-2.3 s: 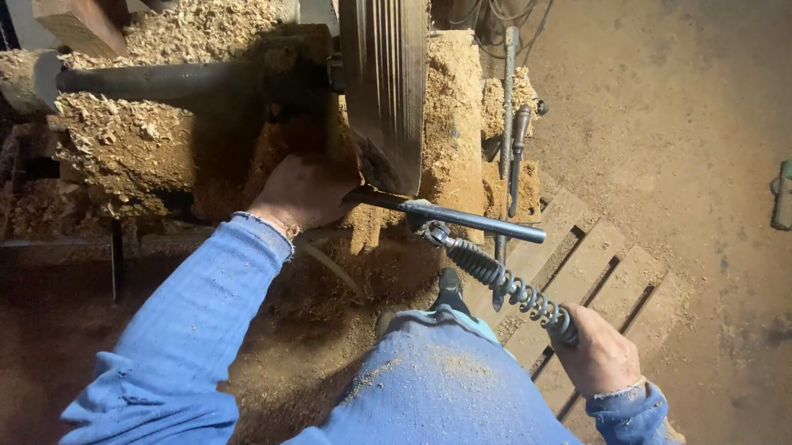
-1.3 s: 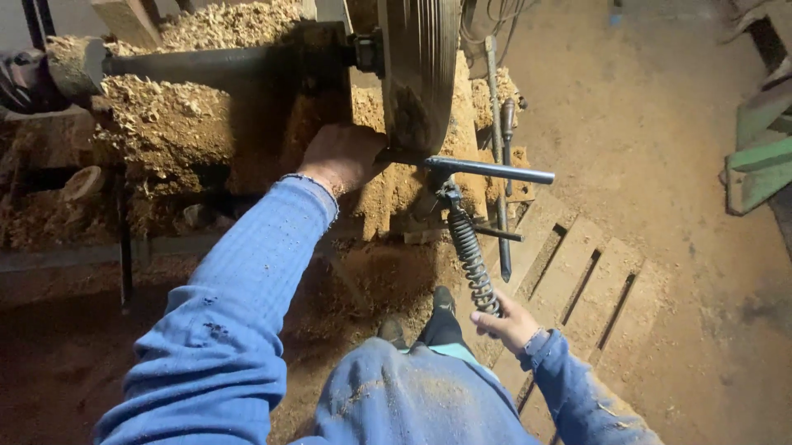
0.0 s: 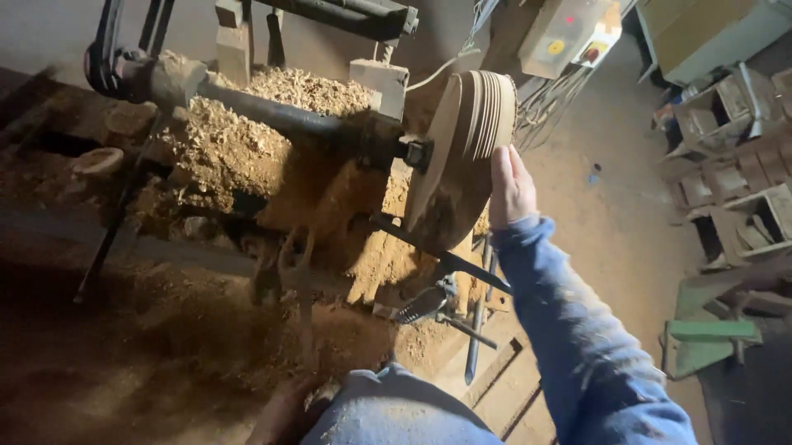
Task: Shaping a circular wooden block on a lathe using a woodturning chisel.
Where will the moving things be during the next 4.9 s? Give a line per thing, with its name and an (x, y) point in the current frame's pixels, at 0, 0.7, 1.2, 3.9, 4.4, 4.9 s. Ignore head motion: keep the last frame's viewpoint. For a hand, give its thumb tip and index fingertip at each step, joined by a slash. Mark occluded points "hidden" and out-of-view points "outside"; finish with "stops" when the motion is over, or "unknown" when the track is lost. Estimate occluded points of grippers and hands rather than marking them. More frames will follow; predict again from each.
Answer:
round wooden block: (460, 155) (463, 142) (463, 144) (444, 150) (447, 147) (457, 152)
left hand: (326, 404)/(325, 387) (328, 386)/(324, 377) (314, 425)/(318, 407) unknown
right hand: (508, 155)/(507, 152) (493, 174)/(508, 145) (472, 212)/(493, 175) (486, 226)/(499, 189) (497, 226)/(505, 198) (474, 230)/(480, 216)

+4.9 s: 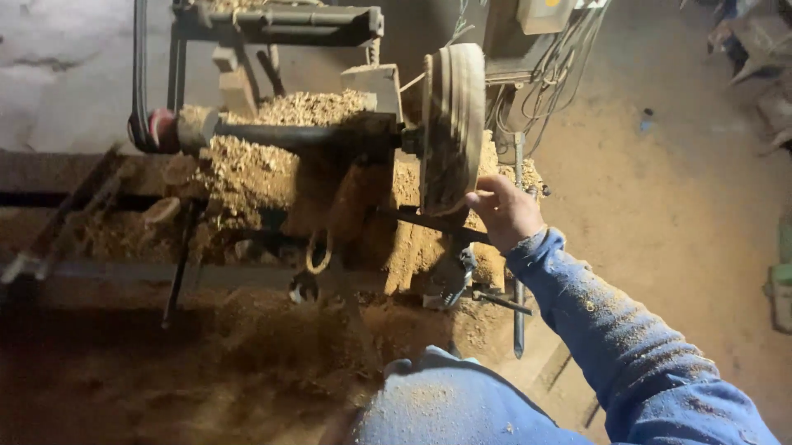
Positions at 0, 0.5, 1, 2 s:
round wooden block: (453, 129) (454, 128) (447, 144) (447, 144)
right hand: (467, 196)/(472, 182) (468, 207)/(468, 184) (510, 375)/(513, 364) (528, 222)/(528, 228)

